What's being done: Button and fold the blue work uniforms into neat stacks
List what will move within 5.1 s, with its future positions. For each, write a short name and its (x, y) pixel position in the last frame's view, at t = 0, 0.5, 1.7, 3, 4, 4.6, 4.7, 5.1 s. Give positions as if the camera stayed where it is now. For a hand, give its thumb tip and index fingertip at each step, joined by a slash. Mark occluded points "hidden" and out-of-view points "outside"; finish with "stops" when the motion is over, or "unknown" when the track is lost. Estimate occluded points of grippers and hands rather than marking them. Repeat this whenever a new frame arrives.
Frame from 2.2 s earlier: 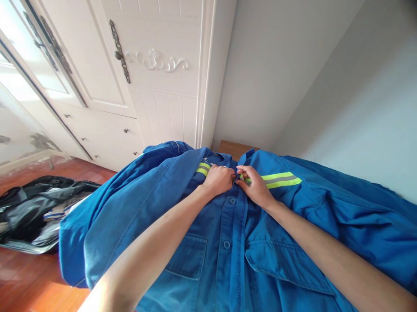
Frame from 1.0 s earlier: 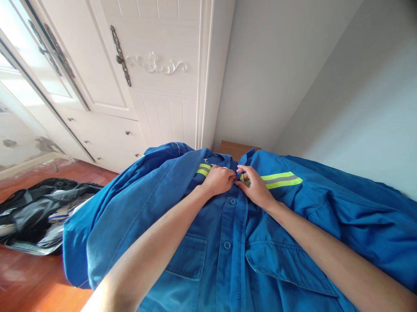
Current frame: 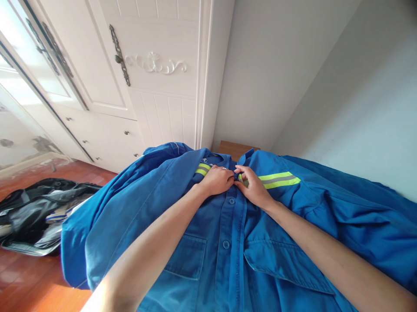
left hand: (233, 178)/(231, 180) (233, 177)/(230, 181) (231, 177)/(232, 182) (234, 174)/(236, 168) (239, 181)/(237, 172) (235, 179)/(237, 172) (236, 178)/(238, 172) (237, 176)/(245, 173)

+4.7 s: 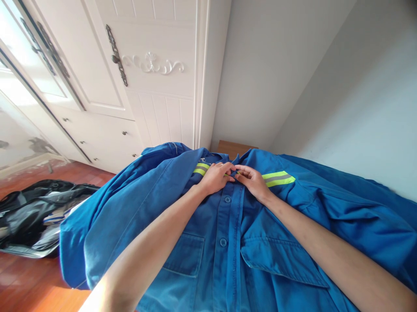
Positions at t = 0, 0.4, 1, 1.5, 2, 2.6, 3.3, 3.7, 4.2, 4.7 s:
left hand: (233, 177)/(236, 172) (234, 176)/(242, 173) (231, 171)/(231, 164) (228, 174)/(224, 164) (232, 178)/(223, 165) (221, 173)/(222, 165) (225, 170)/(223, 167) (229, 174)/(223, 166) (227, 174)/(223, 166) (225, 174)/(222, 166)
right hand: (234, 174)/(233, 167) (234, 174)/(234, 165) (235, 173)/(234, 168) (235, 177)/(232, 172) (236, 178)/(225, 168) (231, 179)/(223, 171) (232, 183)/(221, 174) (228, 184)/(225, 170) (225, 199)/(225, 169) (221, 210)/(223, 177)

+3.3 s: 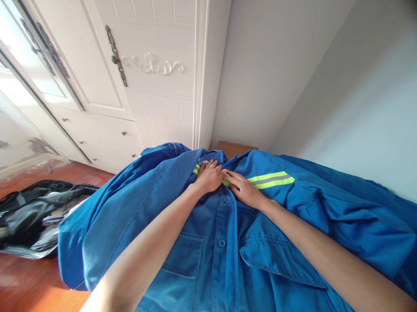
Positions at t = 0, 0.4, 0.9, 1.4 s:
right hand: (231, 184)/(220, 175) (227, 184)/(224, 171) (225, 200)/(224, 169) (220, 211)/(222, 178)

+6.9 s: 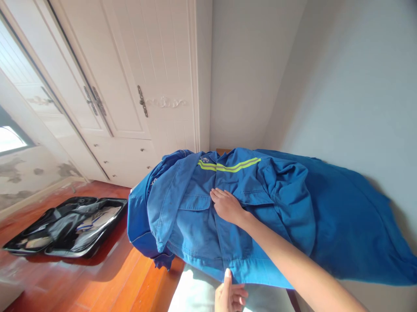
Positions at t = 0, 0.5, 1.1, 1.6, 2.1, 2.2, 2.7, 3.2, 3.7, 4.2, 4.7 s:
blue work jacket with yellow reflective stripe: (220, 210) (220, 205) (221, 199) (222, 202) (224, 204) (224, 204) (221, 203) (222, 205) (221, 207) stops
left hand: (231, 266)/(244, 290) (222, 243)/(223, 257) (232, 191)/(228, 182) (230, 189)/(229, 182) (229, 190)/(228, 182) (229, 190)/(229, 182) (228, 191)/(228, 183) (225, 189)/(228, 183) (228, 187)/(229, 185) stops
right hand: (217, 202)/(209, 193) (280, 172)/(282, 157) (303, 157)/(307, 154) (293, 192)/(292, 192) (316, 155)/(312, 153) (349, 129)/(353, 122) (326, 144)/(319, 142) (263, 192)/(271, 203) (283, 270)/(283, 270) (278, 281)/(284, 266) (278, 272)/(282, 287)

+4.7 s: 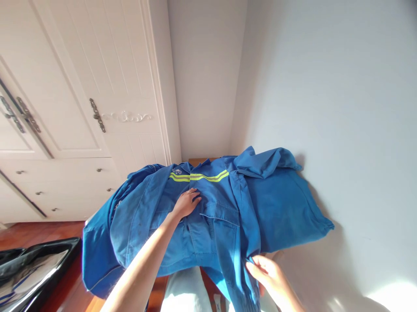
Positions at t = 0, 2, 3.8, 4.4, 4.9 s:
left hand: (201, 197)/(202, 194) (194, 168)/(193, 165) (185, 170)/(185, 166) (178, 159)/(175, 161) unknown
right hand: (246, 261)/(251, 273) (239, 138)/(242, 141) (208, 170)/(210, 167) (209, 160)/(209, 164) (201, 173)/(207, 166)

